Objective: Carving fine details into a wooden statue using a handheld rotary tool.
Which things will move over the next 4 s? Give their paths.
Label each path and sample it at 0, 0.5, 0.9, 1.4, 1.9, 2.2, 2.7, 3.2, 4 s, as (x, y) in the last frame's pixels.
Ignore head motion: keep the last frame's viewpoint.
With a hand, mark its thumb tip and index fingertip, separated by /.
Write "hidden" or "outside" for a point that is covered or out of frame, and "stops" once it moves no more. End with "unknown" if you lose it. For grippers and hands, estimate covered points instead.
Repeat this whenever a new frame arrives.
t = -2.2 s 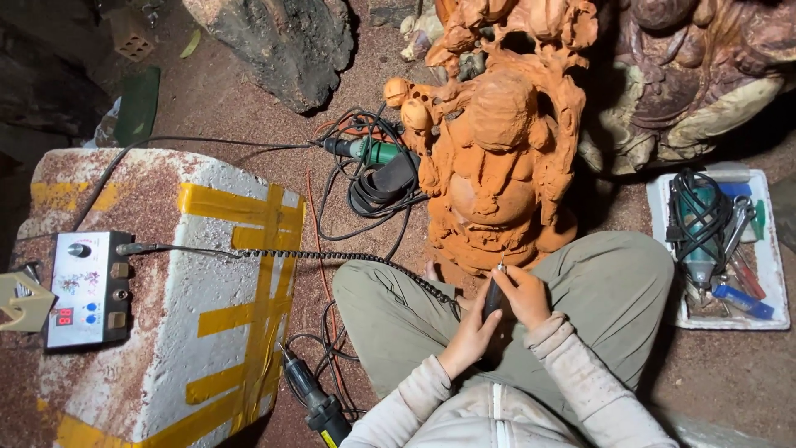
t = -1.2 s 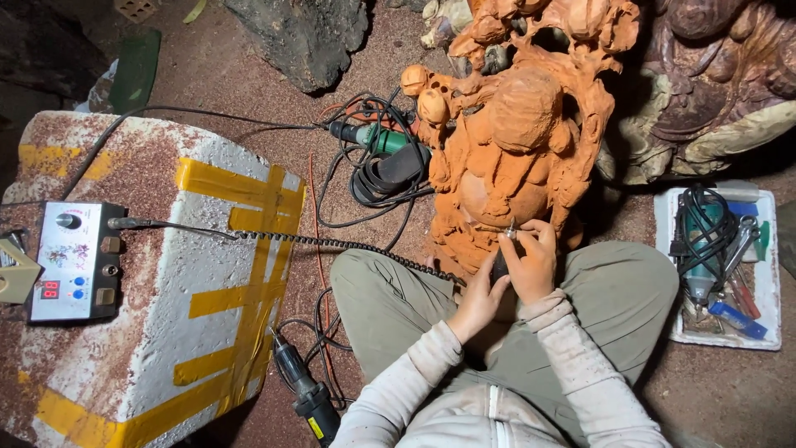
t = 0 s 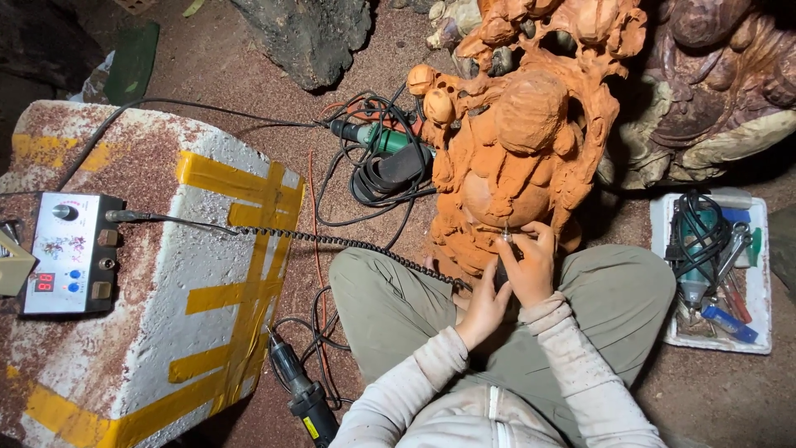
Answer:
black rotary carving handpiece with coiled cord: (501, 269) (503, 269) (503, 268) (518, 260) (522, 260) (522, 259) (501, 285) (448, 321) (431, 338)
left hand: (509, 284)/(501, 257) (512, 283)/(505, 256) (511, 285)/(504, 258) (535, 278)/(524, 257) (541, 277)/(529, 258) (540, 277)/(527, 256) (513, 293)/(504, 277) (454, 325)/(445, 302) (442, 348)/(432, 324)
right hand: (499, 239)/(505, 243) (500, 238)/(506, 243) (499, 237)/(505, 242) (502, 236)/(513, 240) (507, 237)/(515, 241) (509, 236)/(516, 239) (508, 250)/(501, 253) (476, 298)/(484, 299) (494, 363)/(500, 362)

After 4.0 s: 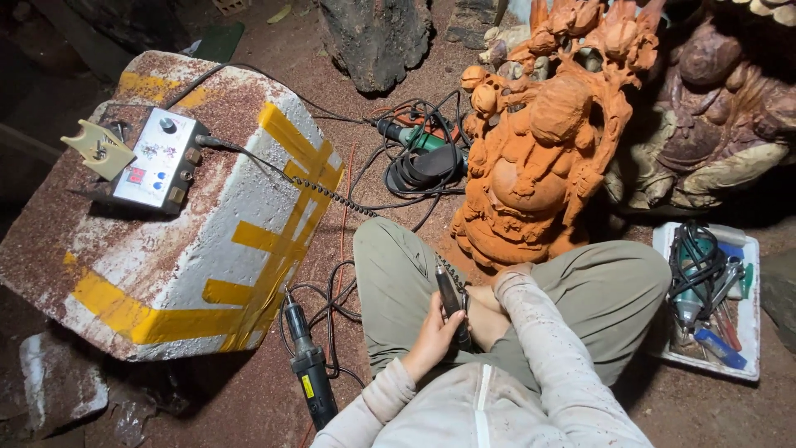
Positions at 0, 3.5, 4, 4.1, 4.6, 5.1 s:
black rotary carving handpiece with coiled cord: (451, 305) (399, 230) (455, 236) (454, 236) (457, 256) (502, 250)
left hand: (461, 315)/(455, 293) (398, 230)/(408, 213) (454, 244)/(464, 232) (453, 244)/(464, 233) (457, 256)/(464, 223) (503, 230)/(511, 213)

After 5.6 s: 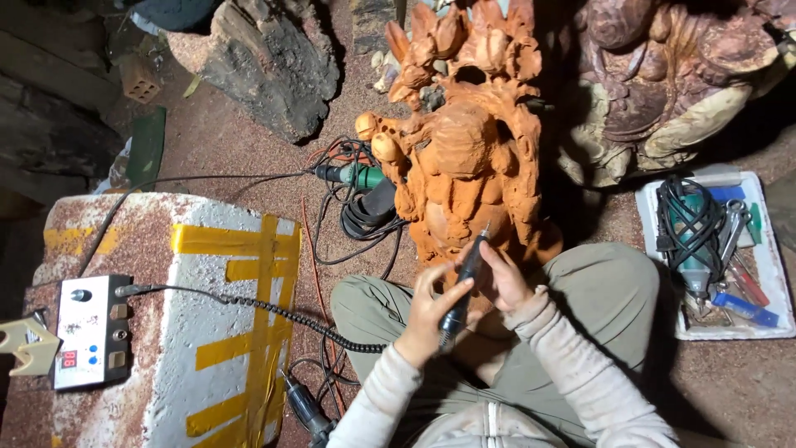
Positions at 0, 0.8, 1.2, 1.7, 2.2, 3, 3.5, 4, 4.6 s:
black rotary carving handpiece with coiled cord: (461, 289) (456, 262) (457, 260) (457, 262) (448, 263) (468, 265) (470, 268) (496, 277) (493, 277)
left hand: (482, 311)/(474, 279) (467, 273)/(472, 262) (466, 270)/(472, 263) (463, 274)/(470, 265) (457, 276)/(464, 261) (472, 278)/(480, 265) (476, 283)/(480, 272) (510, 294)/(514, 284) (509, 295)/(510, 284)
right hand: (480, 240)/(467, 247) (480, 227)/(469, 242) (485, 224)/(475, 238) (483, 228)/(472, 243) (476, 229)/(463, 244) (495, 225)/(485, 239) (491, 227)/(485, 242) (496, 233)/(484, 259) (490, 231)/(482, 260)

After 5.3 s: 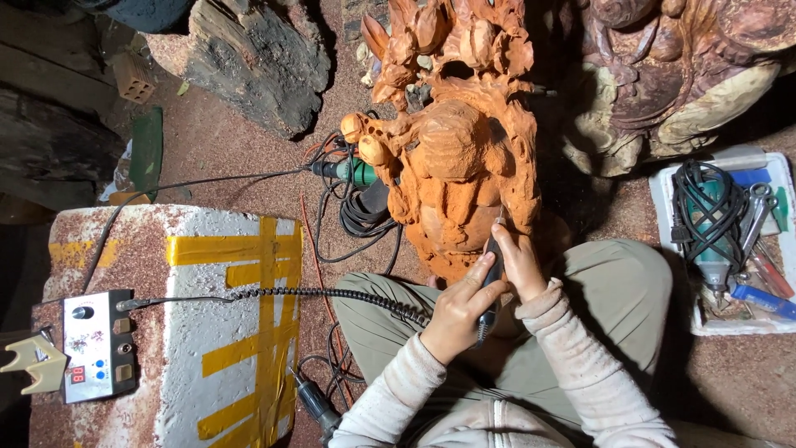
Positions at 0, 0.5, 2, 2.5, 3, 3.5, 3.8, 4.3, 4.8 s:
black rotary carving handpiece with coiled cord: (490, 274) (487, 269) (469, 267) (462, 270) (455, 269) stops
left hand: (502, 293)/(504, 283) (501, 295)/(500, 278) (479, 284)/(482, 275) (466, 285)/(473, 275) (458, 283)/(466, 273) stops
right hand: (490, 224)/(486, 252) (490, 221)/(484, 251) (483, 213)/(479, 245) (480, 217)/(477, 248) (478, 213)/(469, 238) (472, 212)/(463, 232) (479, 214)/(471, 230) (471, 212)/(460, 224) (477, 210)/(469, 228)

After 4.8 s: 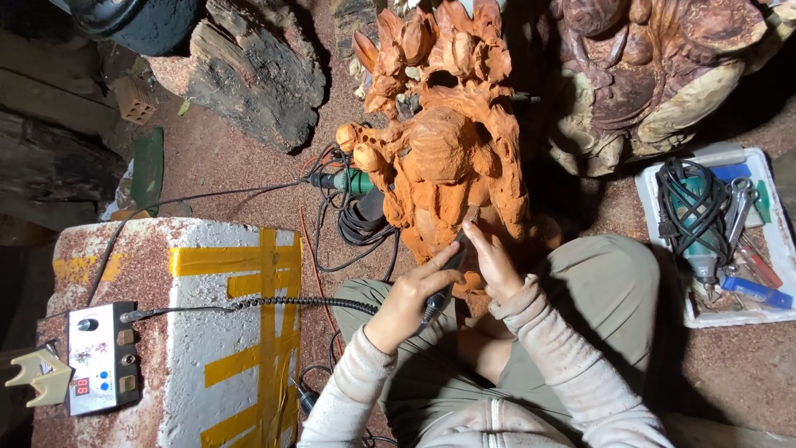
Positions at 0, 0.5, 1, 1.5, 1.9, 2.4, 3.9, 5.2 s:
black rotary carving handpiece with coiled cord: (448, 271) (446, 268) (473, 271) (474, 269) (475, 270) (491, 281) (462, 343) (413, 293)
left hand: (447, 291)/(458, 278) (447, 280)/(458, 273) (484, 302)/(485, 289) (492, 298)/(491, 290) (492, 298)/(491, 290) (504, 311)/(502, 300) (452, 349)/(453, 327) (398, 320)/(394, 287)
right hand: (469, 218)/(462, 235) (478, 210)/(470, 230) (474, 226)/(478, 254) (471, 230)/(481, 256) (470, 229)/(480, 254) (490, 235)/(495, 260) (464, 303)/(476, 324) (428, 275)/(430, 286)

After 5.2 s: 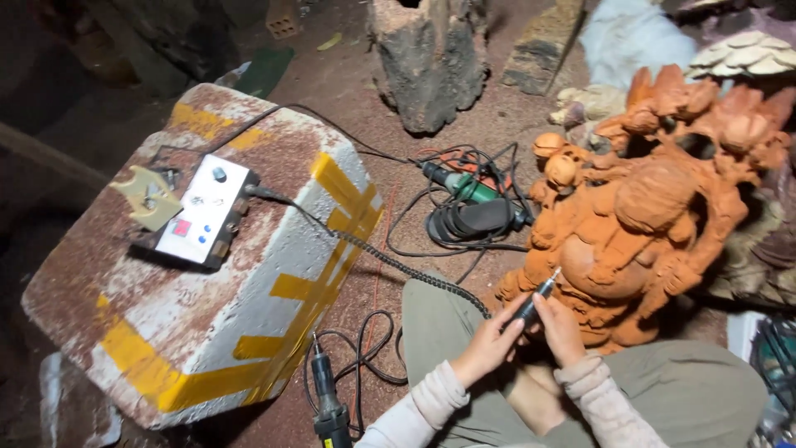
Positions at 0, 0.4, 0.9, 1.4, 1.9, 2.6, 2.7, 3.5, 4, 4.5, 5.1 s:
black rotary carving handpiece with coiled cord: (526, 309) (545, 291) (547, 293) (542, 295) (543, 289) (546, 299) (547, 300) (547, 307) (550, 310) (550, 310) (526, 345)
left hand: (520, 325)/(527, 293) (534, 308)/(545, 281) (539, 306)/(550, 280) (537, 306)/(545, 282) (536, 304)/(544, 279) (535, 313)/(544, 287) (538, 316)/(546, 287) (537, 324)/(539, 297) (542, 327)/(544, 300) (539, 325)/(544, 299) (531, 365)/(521, 326)
right hand: (538, 300)/(528, 311) (551, 284)/(546, 304) (555, 284)/(548, 305) (550, 283)/(547, 305) (549, 276)/(545, 300) (549, 288)/(550, 314) (547, 288)/(548, 313) (544, 295)/(544, 312) (549, 298)/(548, 310) (551, 295)/(551, 314) (553, 340)/(546, 340)

